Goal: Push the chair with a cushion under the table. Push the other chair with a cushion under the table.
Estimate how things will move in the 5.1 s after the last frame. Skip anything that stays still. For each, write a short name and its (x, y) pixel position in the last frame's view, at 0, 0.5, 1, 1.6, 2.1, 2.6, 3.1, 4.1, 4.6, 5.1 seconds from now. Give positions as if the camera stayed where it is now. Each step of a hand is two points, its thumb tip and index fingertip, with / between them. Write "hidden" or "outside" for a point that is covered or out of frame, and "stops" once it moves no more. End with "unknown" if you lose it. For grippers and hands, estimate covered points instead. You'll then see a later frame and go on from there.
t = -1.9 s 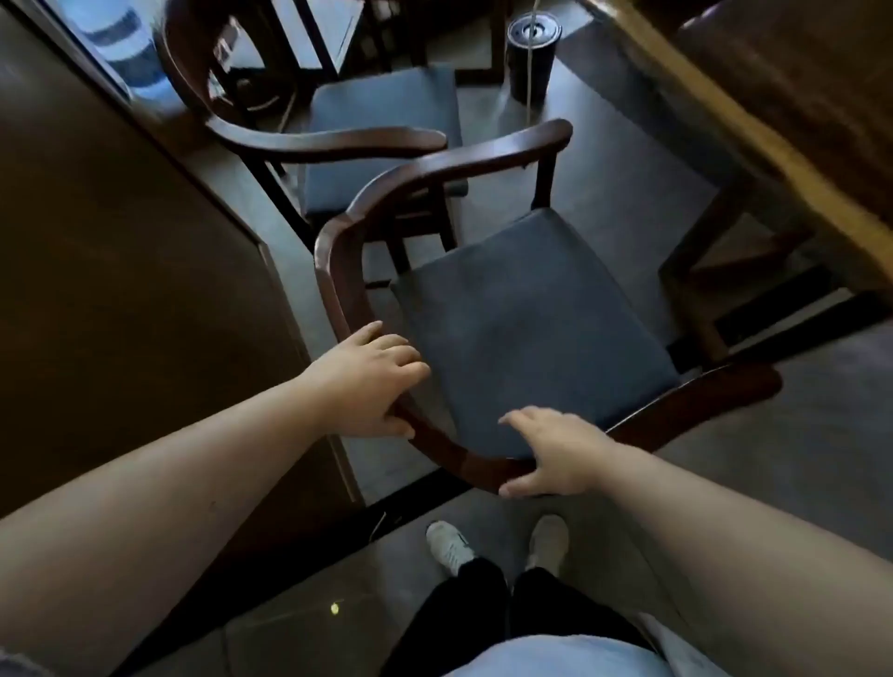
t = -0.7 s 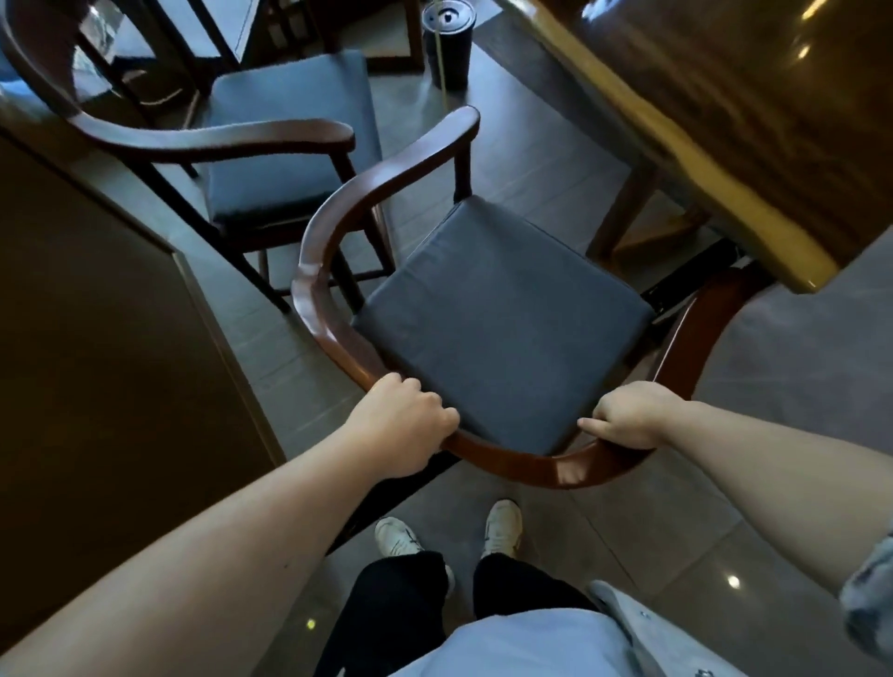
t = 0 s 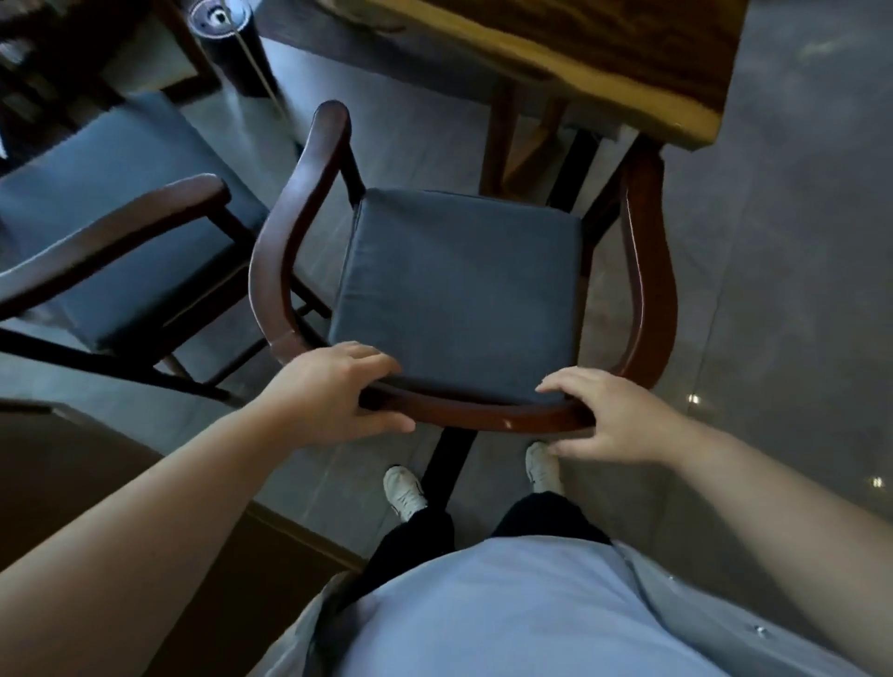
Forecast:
wooden armchair with blue-grey cushion: (460, 290) (444, 279) (429, 239) (441, 243) (465, 237) (447, 218) (446, 214) (253, 138) stops
wooden armchair with blue-grey cushion: (119, 223) (119, 223) (119, 223) (119, 223) (119, 223) (119, 223) (119, 223) (98, 206) (103, 217) (141, 232)
left hand: (416, 420)/(400, 370) (373, 386)/(373, 372) (310, 312)/(311, 302) (366, 326)/(373, 319) (403, 331)/(406, 312) (357, 280)/(365, 273) (354, 279)/(359, 251) outside outside outside
right hand: (547, 450)/(535, 391) (543, 420)/(537, 399) (457, 376)/(455, 350) (545, 374)/(546, 360) (561, 365)/(546, 338) (483, 338)/(484, 324) (461, 329)/(473, 285) (176, 209)/(148, 155) (84, 212)/(55, 181) (89, 268)/(66, 240)

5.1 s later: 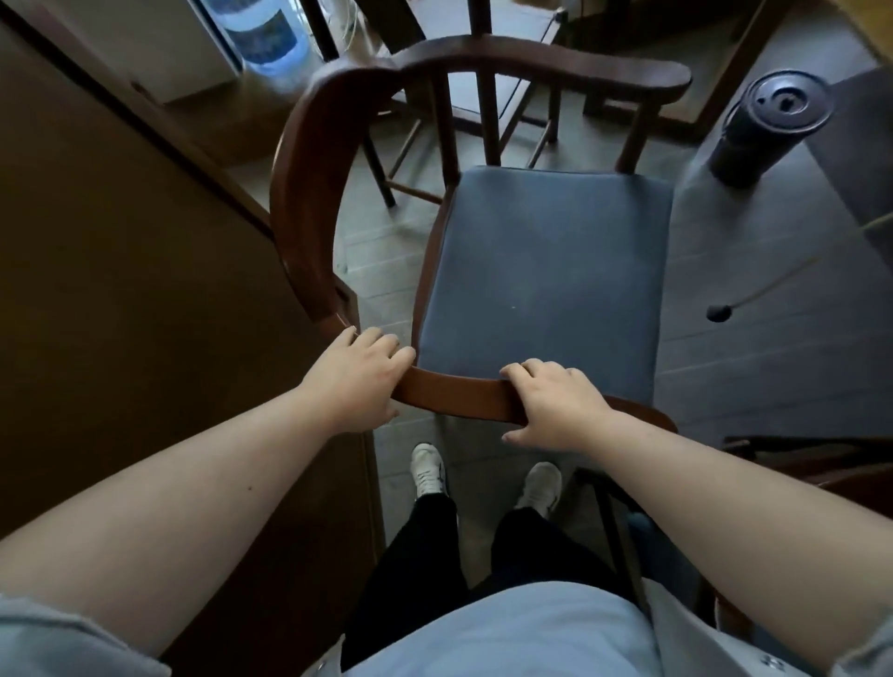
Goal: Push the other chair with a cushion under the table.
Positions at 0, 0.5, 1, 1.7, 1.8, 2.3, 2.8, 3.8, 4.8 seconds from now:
wooden armchair with blue-grey cushion: (527, 279) (530, 278) (579, 300) (558, 293) (553, 291) (569, 295) (600, 295) (627, 266) (667, 264)
left hand: (405, 408)/(414, 350) (409, 401)/(413, 377) (548, 424)/(545, 391) (409, 270)/(425, 261) (386, 275)/(409, 264) (373, 306)/(396, 307) (438, 339)/(443, 321) (435, 229)/(449, 216) (510, 257)/(511, 241)
right hand: (497, 435)/(501, 371) (551, 431)/(552, 390) (682, 463)/(664, 415) (457, 433)/(479, 388) (439, 444)/(466, 399) (486, 481)/(505, 439) (571, 504)/(583, 458) (485, 359)/(505, 343) (580, 393)/(592, 381)

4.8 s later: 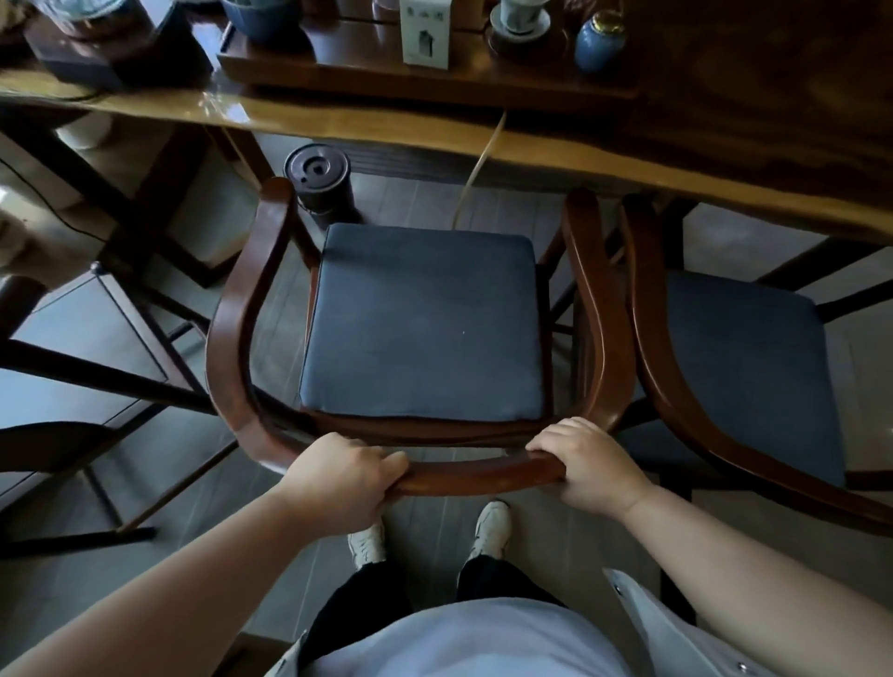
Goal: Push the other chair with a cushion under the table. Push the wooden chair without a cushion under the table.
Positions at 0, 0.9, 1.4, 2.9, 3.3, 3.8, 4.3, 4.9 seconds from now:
wooden armchair with blue-grey cushion: (421, 324) (418, 295) (416, 301) (165, 256) stops
wooden chair without cushion: (70, 377) (70, 377) (70, 377) (70, 377) (35, 386) (50, 398) (49, 399) (138, 349)
left hand: (398, 489)/(379, 479) (351, 430)/(356, 405) (381, 426)/(359, 385) outside outside outside outside outside
right hand: (540, 477)/(530, 458) (491, 446)/(494, 417) (464, 465)/(458, 388) outside outside outside outside (2, 418)/(24, 411)

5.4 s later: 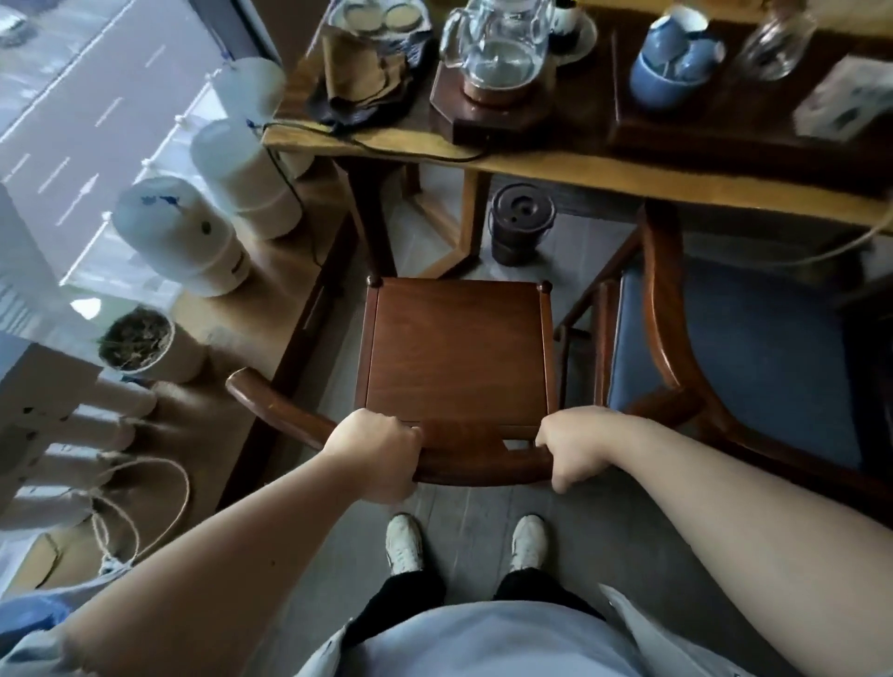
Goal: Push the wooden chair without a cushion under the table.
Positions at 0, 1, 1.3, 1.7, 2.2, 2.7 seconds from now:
wooden chair without cushion: (456, 363) (476, 333) (477, 332) stops
left hand: (405, 467)/(403, 451) (401, 394)/(407, 383) (406, 383)/(407, 383) (412, 383)/(410, 384) (418, 396)/(418, 380) (415, 388)/(414, 376)
right hand: (557, 489)/(557, 472) (548, 413)/(543, 403) (548, 415)/(540, 403) (549, 419)/(541, 407) (567, 411)/(560, 406) (559, 409)/(550, 402)

